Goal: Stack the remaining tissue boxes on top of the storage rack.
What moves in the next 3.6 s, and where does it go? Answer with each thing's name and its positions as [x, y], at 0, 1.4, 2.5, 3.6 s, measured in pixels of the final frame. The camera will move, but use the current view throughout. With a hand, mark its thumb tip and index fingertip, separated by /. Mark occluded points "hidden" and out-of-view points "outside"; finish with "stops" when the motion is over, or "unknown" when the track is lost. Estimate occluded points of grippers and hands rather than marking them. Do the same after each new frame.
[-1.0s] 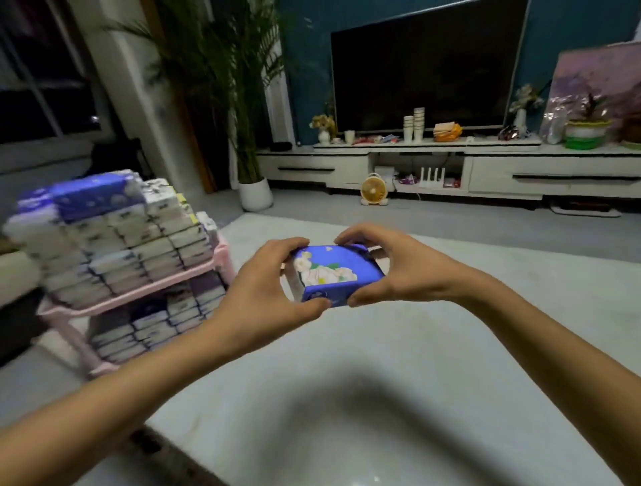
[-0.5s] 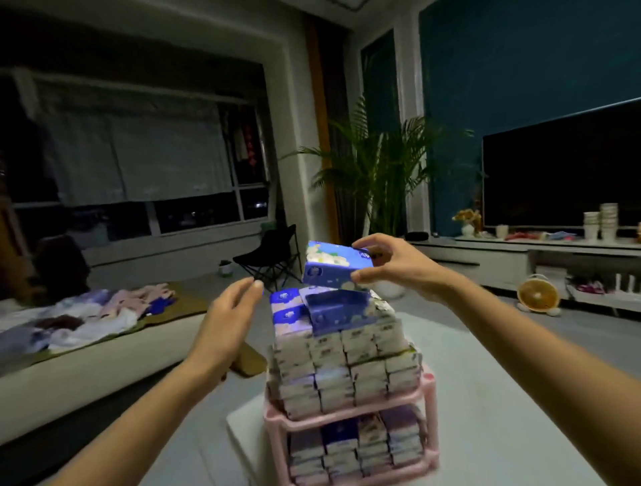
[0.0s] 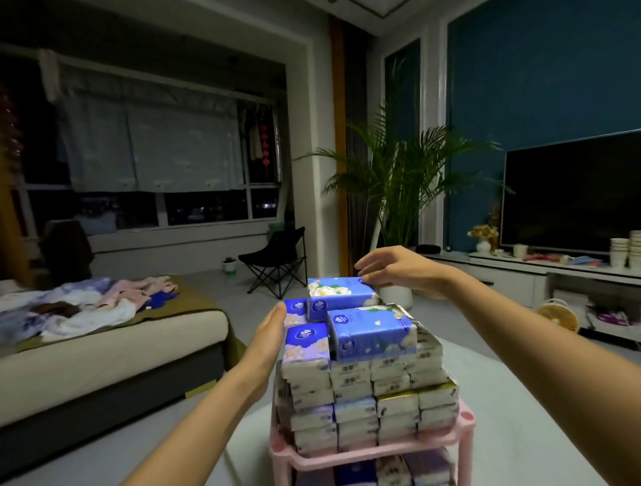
blue floral tissue pack: [340, 295] [340, 295] [353, 289] [449, 271]
pink storage rack loaded with tissue packs: [371, 431] [371, 431] [371, 429] [451, 387]
left hand: [283, 303]/[300, 313] [285, 254]/[281, 268] [284, 368]/[310, 380] [383, 309]/[400, 324]
right hand: [361, 280]/[354, 269] [395, 253]/[379, 263] [452, 364]/[425, 384] [556, 363]/[507, 363]

